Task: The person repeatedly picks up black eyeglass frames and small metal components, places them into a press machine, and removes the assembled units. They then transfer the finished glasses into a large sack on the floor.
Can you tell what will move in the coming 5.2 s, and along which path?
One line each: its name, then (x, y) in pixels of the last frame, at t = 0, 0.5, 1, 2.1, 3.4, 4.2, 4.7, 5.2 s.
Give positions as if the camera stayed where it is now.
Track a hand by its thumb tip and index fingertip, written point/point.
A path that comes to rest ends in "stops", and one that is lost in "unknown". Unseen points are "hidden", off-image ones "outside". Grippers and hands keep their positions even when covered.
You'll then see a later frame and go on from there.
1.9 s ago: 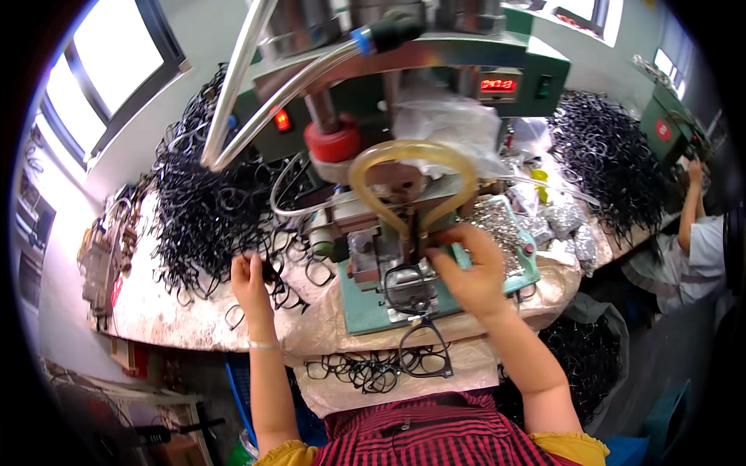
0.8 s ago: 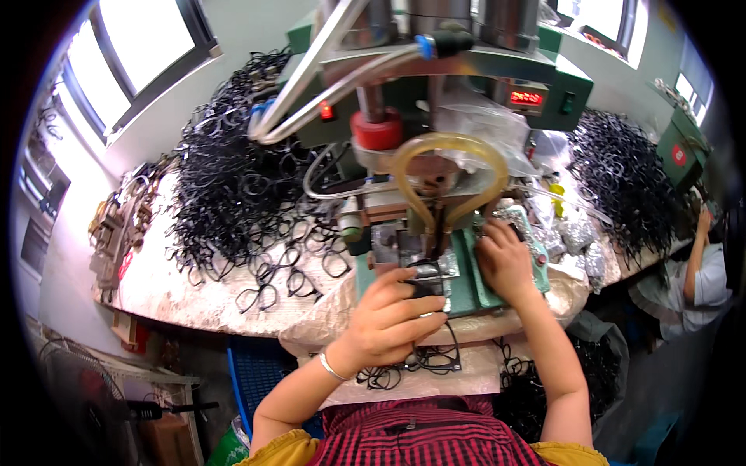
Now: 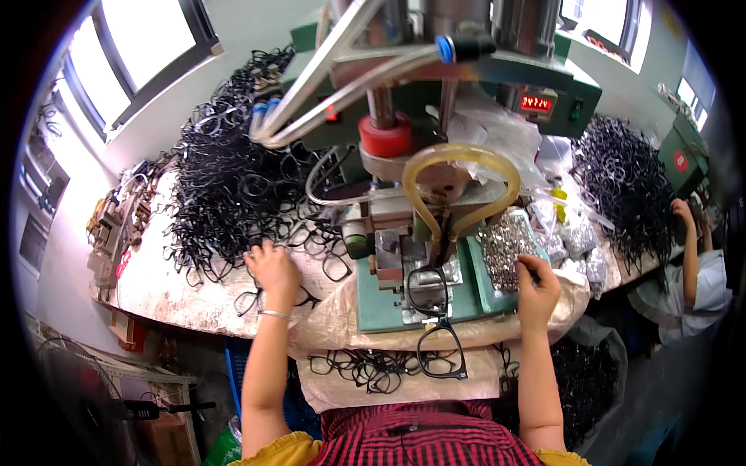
black eyeglass frame: hidden (267, 248) (333, 329) (432, 324) hidden hidden hidden hidden
black eyeglass frame: hidden hidden hidden hidden (284, 262) (432, 321) stops
left hand: (283, 259)/(281, 253) (268, 245)/(265, 245) (339, 350)/(319, 329) (375, 318)/(374, 356) (275, 236)/(313, 237) (441, 304)/(446, 320) stops
right hand: (520, 266)/(522, 259) (454, 255)/(466, 231) (436, 275)/(464, 224) (513, 242)/(512, 234) (439, 263)/(453, 232) (515, 253)/(520, 250) (507, 284)/(511, 277) (502, 265)/(507, 254)

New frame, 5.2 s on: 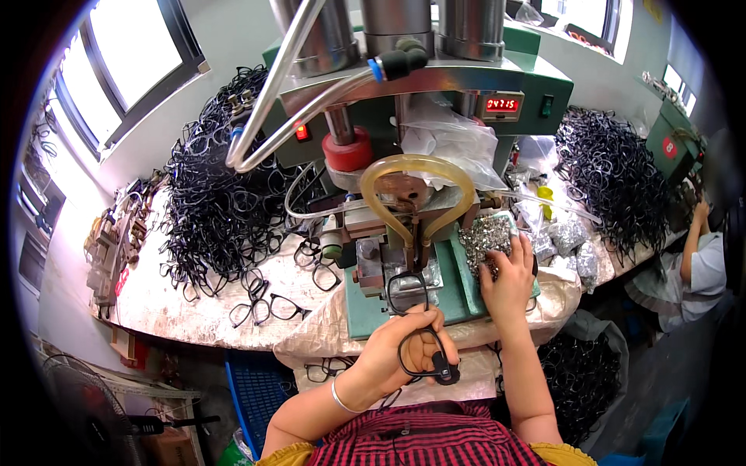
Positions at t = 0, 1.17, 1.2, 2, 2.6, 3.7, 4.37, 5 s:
black eyeglass frame: (272, 309) (285, 282) (284, 284) (302, 286) hidden (413, 329) hidden hidden
black eyeglass frame: hidden hidden hidden hidden hidden (291, 290) (356, 344) (413, 318)
left hand: (428, 307)/(436, 322) (286, 281)/(285, 274) (286, 282)/(288, 279) (331, 281)/(334, 276) (388, 326)/(389, 311) (269, 276)/(272, 285) (388, 360)/(348, 366) (450, 371)/(425, 366)
right hand: (489, 266)/(493, 255) (471, 259)/(471, 252) (458, 262)/(459, 255) (420, 282)/(433, 239) (457, 250)/(461, 246) (497, 275)/(498, 269) (420, 275)/(435, 235) (492, 260)/(496, 252)

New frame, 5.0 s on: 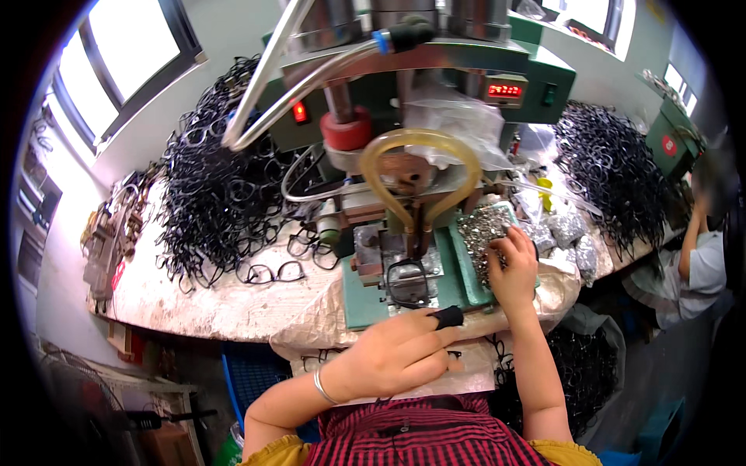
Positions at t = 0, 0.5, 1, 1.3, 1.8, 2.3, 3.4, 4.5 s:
black eyeglass frame: (275, 274) (275, 274) (241, 273) (267, 275) (282, 246) (416, 314) (432, 321) hidden
left hand: (450, 363)/(426, 358) (255, 257)/(244, 261) (234, 272)/(234, 263) (270, 280)/(264, 268) (309, 252)/(309, 244) (406, 333)/(424, 316) (222, 177)/(220, 176) (403, 314)/(425, 340)
right hand: (492, 252)/(496, 244) (481, 222)/(480, 215) (523, 289)/(526, 281) (432, 245)/(437, 231) (417, 264)/(436, 225) (484, 258)/(487, 251) (525, 267)/(526, 260) (474, 251)/(479, 238)

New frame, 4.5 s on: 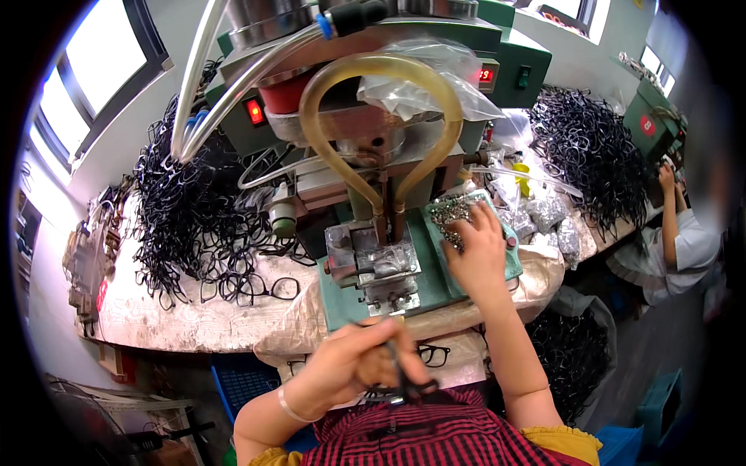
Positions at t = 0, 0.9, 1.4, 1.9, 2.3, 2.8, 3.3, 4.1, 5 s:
black eyeglass frame: (406, 379) (396, 317) (394, 317) (394, 317) hidden hidden hidden hidden hidden
black eyeglass frame: hidden hidden (292, 329) (282, 294) (238, 265) (393, 316) (401, 317) (401, 317) hidden
black eyeglass frame: hidden hidden hidden hidden hidden hidden hidden (184, 281) (328, 329)
left hand: (381, 314)/(406, 339) (416, 371)/(422, 345) (312, 345)/(322, 336) (281, 291)/(283, 288) (257, 258)/(260, 247) (397, 323)/(404, 312) (252, 380)/(252, 380) (194, 280)/(195, 283) (352, 312)/(357, 306)
right hand: (451, 241)/(454, 228) (505, 240)/(503, 236) (489, 254)/(489, 246) (403, 245)/(409, 228) (391, 252)/(403, 215) (465, 247)/(468, 240) (494, 234)/(489, 228) (508, 268)/(509, 260) (426, 255)/(429, 225)

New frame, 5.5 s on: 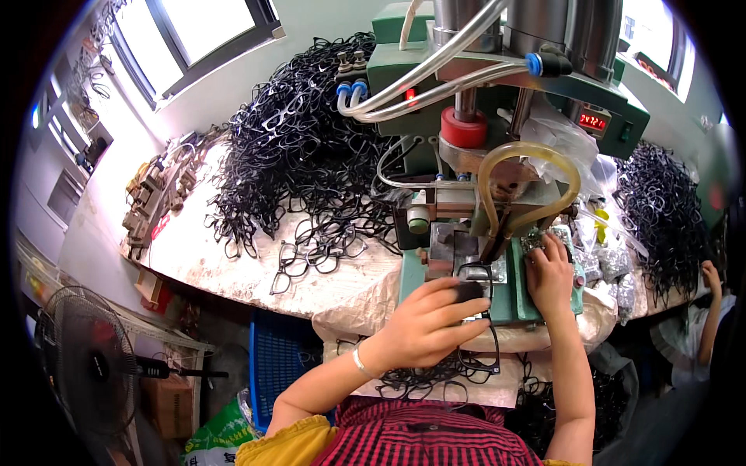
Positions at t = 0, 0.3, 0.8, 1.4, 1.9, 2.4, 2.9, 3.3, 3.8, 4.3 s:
black eyeglass frame: hidden hidden (332, 286) (330, 259) (468, 321) (476, 318) (478, 319) (478, 319) (478, 319) hidden
black eyeglass frame: (283, 270) (283, 270) (283, 270) (283, 270) (283, 270) (283, 270) (283, 270) (283, 281) (304, 282) (382, 266)
left hand: (463, 332)/(477, 321) (229, 278)/(223, 270) (323, 300)/(322, 286) (337, 268)/(335, 269) (450, 339)/(460, 333) (460, 334)/(486, 317) (259, 250)/(261, 244) (288, 281)/(281, 272) (300, 269)/(299, 276) (399, 261)/(406, 256)
right hand: (534, 261)/(535, 255) (575, 276)/(574, 270) (569, 291)/(573, 284) (492, 263)/(507, 241) (498, 284)/(504, 246) (533, 262)/(540, 251) (552, 244)/(552, 233) (579, 308)/(582, 305) (496, 261)/(502, 245) (489, 277)/(502, 237)

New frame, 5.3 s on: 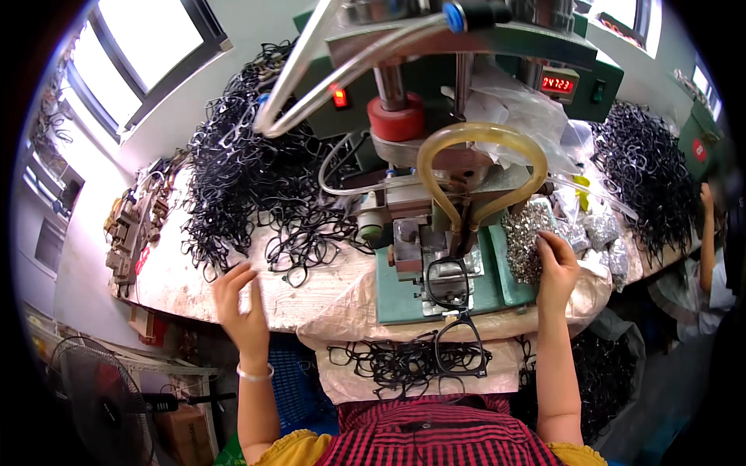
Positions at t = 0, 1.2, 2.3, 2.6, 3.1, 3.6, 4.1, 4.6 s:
black eyeglass frame: hidden (316, 273) (451, 316) (451, 316) (451, 316) (451, 316) hidden hidden
black eyeglass frame: hidden hidden (278, 272) (276, 273) (307, 271) (290, 300) (447, 315) (441, 317)
left hand: (255, 280)/(255, 274) (318, 273)/(317, 260) (222, 304)/(211, 291) (272, 261)/(267, 269) (308, 258)/(313, 258) (286, 263)/(312, 257) (461, 299)/(466, 317) (376, 333)/(383, 338)
right hand: (541, 241)/(540, 233) (455, 252)/(473, 217) (532, 233)/(533, 226) (515, 223)/(515, 217) (511, 233)/(512, 225) (456, 251)/(473, 212) (521, 252)/(526, 240) (536, 236)/(535, 231)

